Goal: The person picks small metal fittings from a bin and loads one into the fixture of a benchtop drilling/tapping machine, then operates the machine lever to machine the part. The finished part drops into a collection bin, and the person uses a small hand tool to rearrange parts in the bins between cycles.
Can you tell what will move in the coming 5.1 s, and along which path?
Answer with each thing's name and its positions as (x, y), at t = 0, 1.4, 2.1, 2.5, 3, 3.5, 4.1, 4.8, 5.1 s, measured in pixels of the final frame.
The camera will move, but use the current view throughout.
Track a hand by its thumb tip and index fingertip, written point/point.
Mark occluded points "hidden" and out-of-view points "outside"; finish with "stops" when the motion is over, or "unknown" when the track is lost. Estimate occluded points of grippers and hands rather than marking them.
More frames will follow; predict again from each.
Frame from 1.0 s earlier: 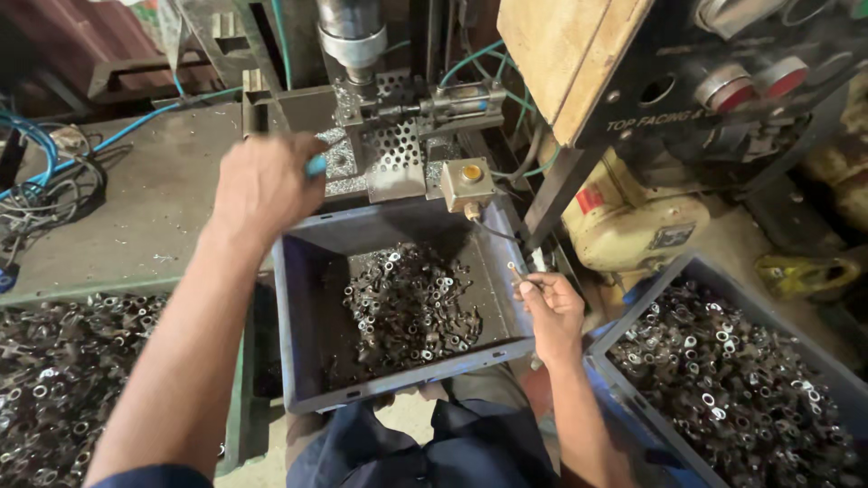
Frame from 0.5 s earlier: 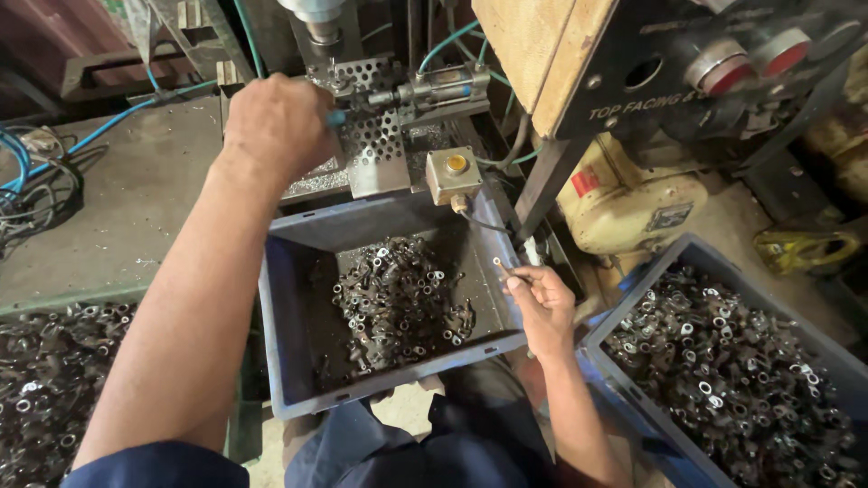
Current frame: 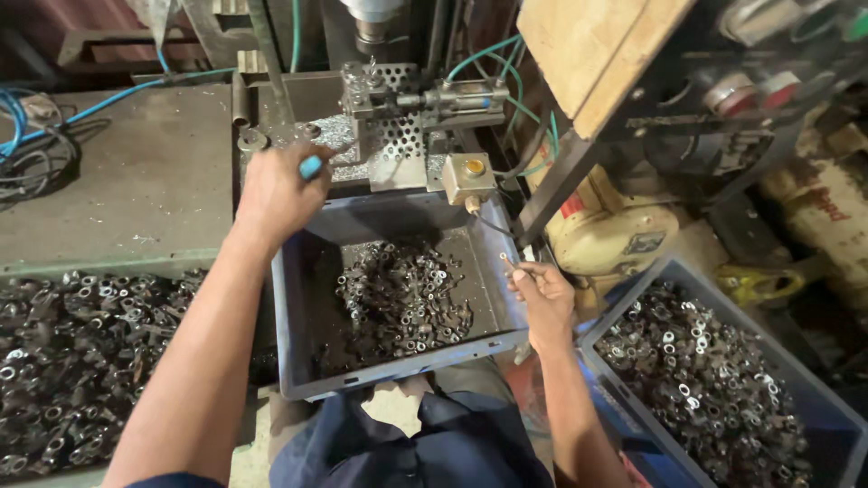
blue-handled thin metal tool: (327, 157) (334, 265) (332, 262) (331, 259) (328, 257) (181, 265) (174, 280) (148, 290) (113, 299)
small metal ring-end fitting: (509, 264) (396, 124) (393, 114) (379, 100) stops
left hand: (323, 166)/(329, 154) (329, 291)/(330, 271) (326, 291)/(327, 271) (324, 286)/(324, 267) (322, 286)/(322, 268) (190, 304)/(192, 285) (182, 328)/(189, 321) (188, 319)/(177, 316) (162, 319)/(147, 310)
right hand: (517, 275)/(519, 267) (407, 129)/(407, 127) (398, 141)/(408, 115) (398, 161)/(402, 124) (458, 188)/(477, 167) (486, 299)/(499, 273) (485, 297)/(495, 277) (483, 295)/(492, 276) (478, 298)/(487, 277)

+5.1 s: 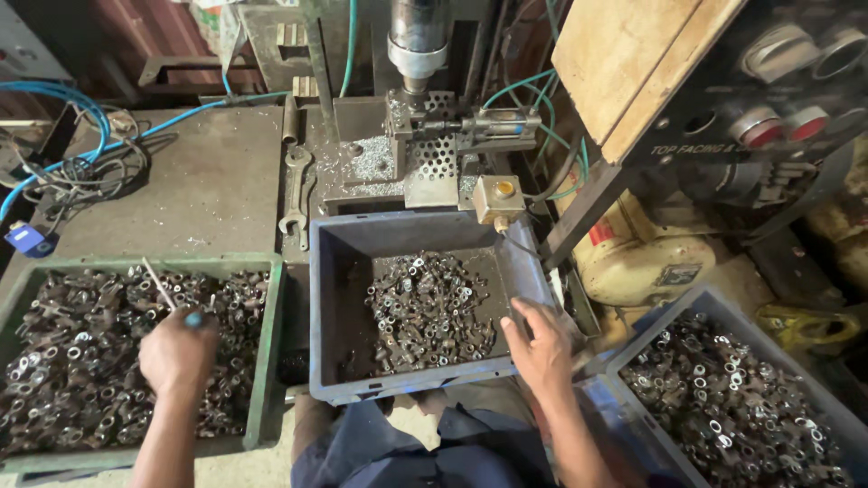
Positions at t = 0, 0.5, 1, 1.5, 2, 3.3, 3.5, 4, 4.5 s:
blue-handled thin metal tool: (168, 297) (391, 289) (373, 289) (342, 291) (345, 291) (362, 260) (370, 268) (370, 265) (368, 260)
small metal ring-end fitting: hidden (416, 312) (554, 284) (545, 285) (538, 285) (516, 266) (462, 204) (433, 141) (428, 129)
left hand: (208, 318)/(196, 309) (406, 333)/(402, 322) (378, 322)/(378, 315) (360, 322)/(353, 305) (349, 317)/(341, 298) (359, 264)/(358, 250) (362, 275)/(363, 262) stops
right hand: (505, 319)/(514, 299) (425, 327)/(414, 306) (550, 293)/(556, 272) (546, 303)/(550, 288) (545, 299)/(548, 290) (527, 277)/(525, 270) (475, 211)/(471, 200) (438, 138)/(438, 136) (493, 207)/(510, 179)

